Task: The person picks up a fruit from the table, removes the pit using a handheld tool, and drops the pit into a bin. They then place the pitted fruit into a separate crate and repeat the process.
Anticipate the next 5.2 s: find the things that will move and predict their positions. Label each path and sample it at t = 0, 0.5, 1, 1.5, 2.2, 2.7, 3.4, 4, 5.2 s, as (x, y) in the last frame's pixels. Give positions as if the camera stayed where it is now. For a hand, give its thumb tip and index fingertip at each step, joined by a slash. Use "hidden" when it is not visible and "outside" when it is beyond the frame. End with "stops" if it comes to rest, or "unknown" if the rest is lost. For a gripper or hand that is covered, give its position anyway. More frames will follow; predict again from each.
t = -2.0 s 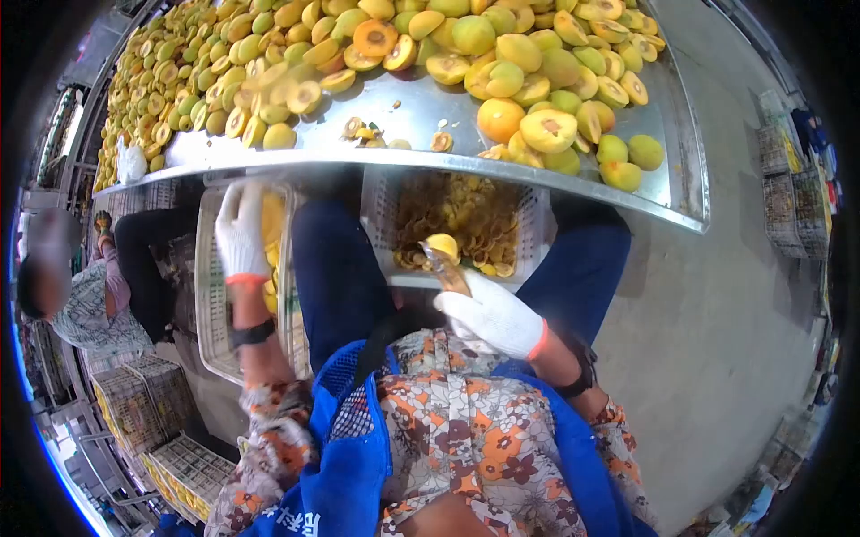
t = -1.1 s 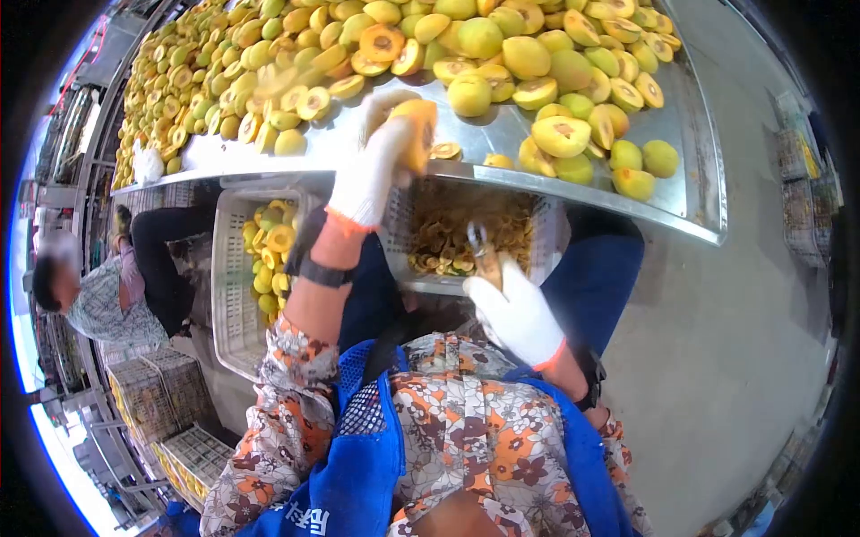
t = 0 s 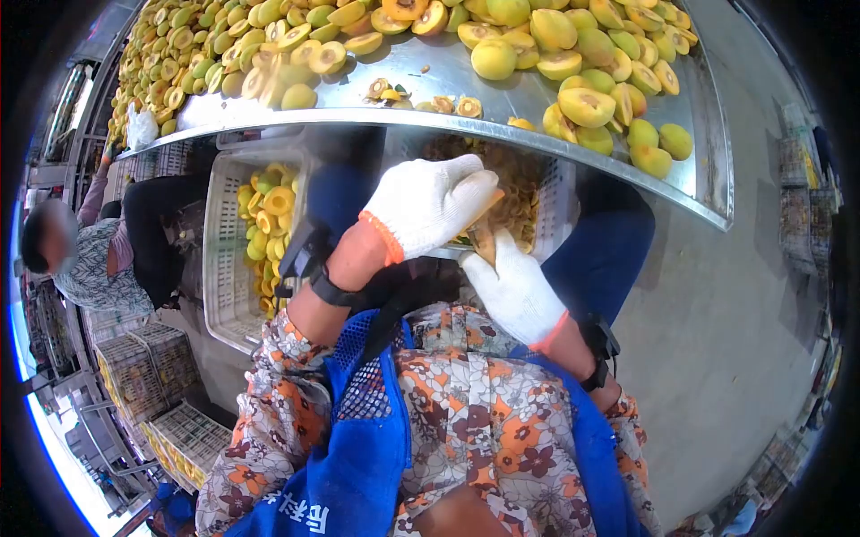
wooden-handled pitting tool: (482, 239) (494, 231) (487, 244) (486, 252) (471, 265) (452, 225) (502, 236) (519, 227) (488, 247)
orange peach half: (484, 205) (482, 192) (480, 204) (470, 217) (466, 252) (456, 192) (252, 186) hidden hidden
yellow-green peach half: (493, 59) (493, 59) (493, 59) (493, 59) (493, 59) (493, 59) (493, 59) (488, 63) (472, 218)
left hand: (485, 184)/(476, 181) (491, 191)/(500, 164) (484, 195)/(491, 186) (485, 204)/(479, 189) (488, 229)/(494, 237) (407, 157)/(460, 155) (269, 168)/(255, 161) (494, 71)/(488, 39) (465, 184)/(479, 196)
right hand: (468, 253)/(485, 240) (482, 251)/(481, 242) (475, 259)/(467, 266) (474, 264)/(468, 274) (470, 282)/(474, 297) (459, 256)/(459, 271) (491, 266)/(498, 273) (504, 254)/(506, 260) (476, 269)/(496, 249)

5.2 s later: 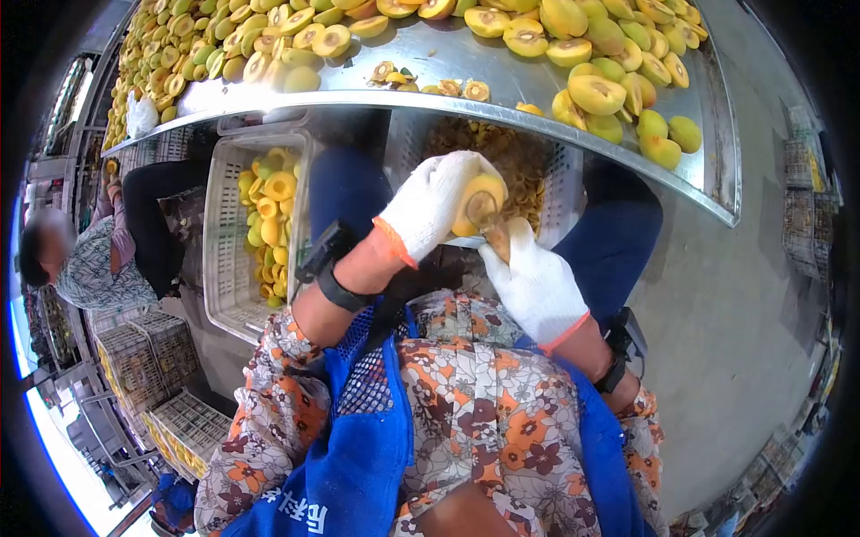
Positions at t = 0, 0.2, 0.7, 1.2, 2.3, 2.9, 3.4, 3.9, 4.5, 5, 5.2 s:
wooden-handled pitting tool: (494, 234) (497, 228) (496, 209) (491, 210) (475, 208) (466, 200) (505, 205) (496, 200) (493, 203) (487, 207) (490, 212)
yellow-green peach half: (478, 204) (479, 197) (483, 160) (484, 184) (483, 189) (385, 166) hidden hidden hidden hidden hidden
yellow peach half: (486, 21) (486, 21) (486, 21) (486, 21) (486, 21) (486, 21) (486, 21) (486, 33) (445, 145) (469, 169) (474, 167)
left hand: (473, 168)/(486, 182) (478, 153)/(496, 172) (486, 145)/(502, 130) (486, 148)/(509, 179) (466, 139)/(502, 178) (351, 129)/(399, 142) (398, 43)/(386, 32) (490, 37)/(471, 14) (424, 112)/(455, 110) (457, 134)/(477, 143) (462, 150)/(477, 143)
right hand: (482, 256)/(503, 236) (489, 247)/(505, 227) (483, 227)/(476, 230) (478, 246)/(480, 260) (471, 238)/(472, 262) (460, 237)/(464, 258) (496, 234)/(503, 237) (484, 229)/(493, 230) (476, 236)/(475, 229) (470, 232)/(490, 215) (471, 236)/(480, 226)

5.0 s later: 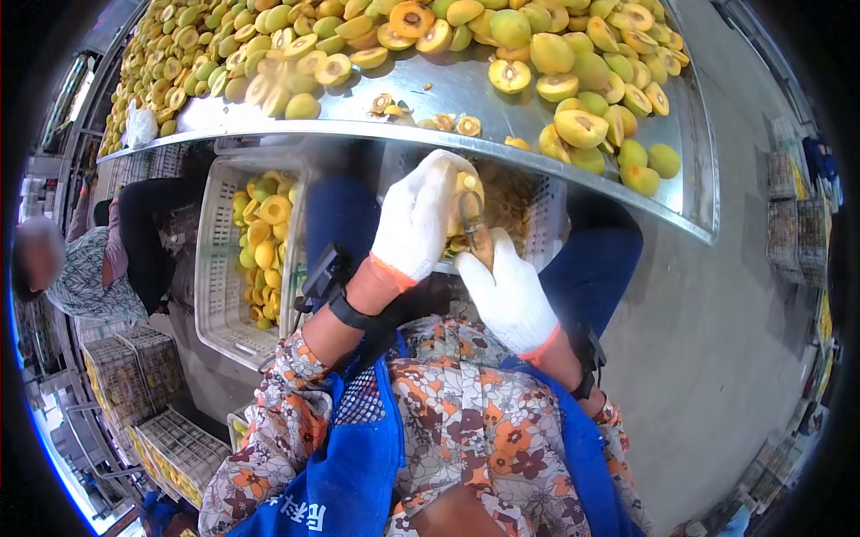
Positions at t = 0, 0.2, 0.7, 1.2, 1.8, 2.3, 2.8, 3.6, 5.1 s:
wooden-handled pitting tool: (478, 236) (481, 241) (483, 245) (498, 229) (482, 247) (466, 231) (502, 243) (539, 245) (494, 268)
yellow peach half: (464, 201) (468, 199) (474, 204) (489, 184) (487, 210) (475, 203) (289, 189) hidden hidden
large yellow peach half: (580, 128) (580, 128) (580, 128) (580, 128) (580, 128) (580, 128) (580, 128) (555, 132) (487, 218)
left hand: (454, 170)/(471, 178) (459, 184)/(471, 178) (467, 195)/(474, 173) (486, 181)/(493, 161) (495, 179)/(504, 214) (434, 153)/(489, 182) (276, 160)/(294, 162) (552, 172)/(560, 99) (494, 204)/(499, 203)
right hand: (463, 259)/(481, 243) (464, 263)/(471, 253) (470, 283)/(469, 259) (478, 246)/(473, 245) (475, 268)/(470, 288) (475, 262)/(472, 283) (491, 273)/(491, 279) (522, 265)/(524, 273) (474, 291)/(470, 283)

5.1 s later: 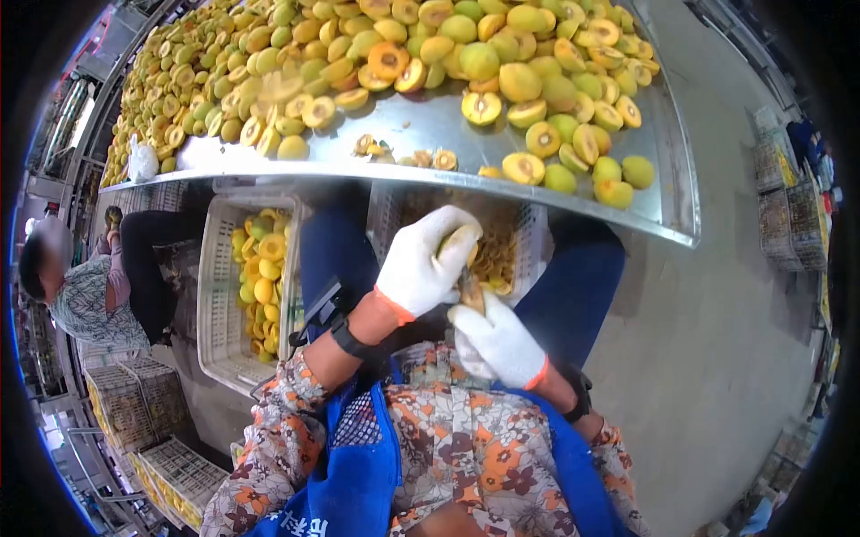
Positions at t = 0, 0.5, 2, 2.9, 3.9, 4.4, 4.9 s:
wooden-handled pitting tool: (470, 291) (468, 272) (454, 267) (454, 307) (456, 298) (457, 310) (461, 300)
large yellow peach half: (460, 246) (465, 241) (444, 236) (440, 293) (452, 283) (454, 276) (461, 269)
left hand: (464, 232)/(471, 231) (452, 209)/(471, 218) (414, 204)/(447, 211) (459, 245)/(459, 266) (465, 257)/(481, 263) (445, 249)/(459, 251) (452, 242)/(461, 245)
right hand: (453, 314)/(450, 307) (458, 298)/(474, 286) (444, 317)/(437, 299) (456, 323)/(473, 317) (446, 318)/(441, 314) (438, 325)/(441, 332) (445, 318)/(451, 332)

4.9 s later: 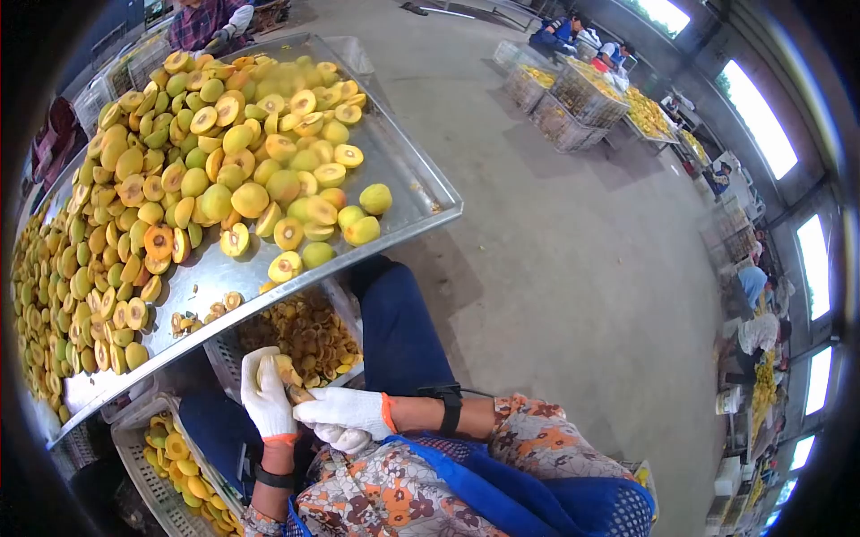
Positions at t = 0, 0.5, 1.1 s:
wooden-handled pitting tool: (298, 393) (289, 389) (253, 378)
large yellow peach half: (285, 372) (281, 368) (244, 359)
left hand: (263, 358)/(273, 355) (259, 355)/(268, 346) (228, 348)/(254, 336)
right hand: (297, 413)/(310, 420) (291, 404)/(305, 415) (264, 394)/(273, 407)

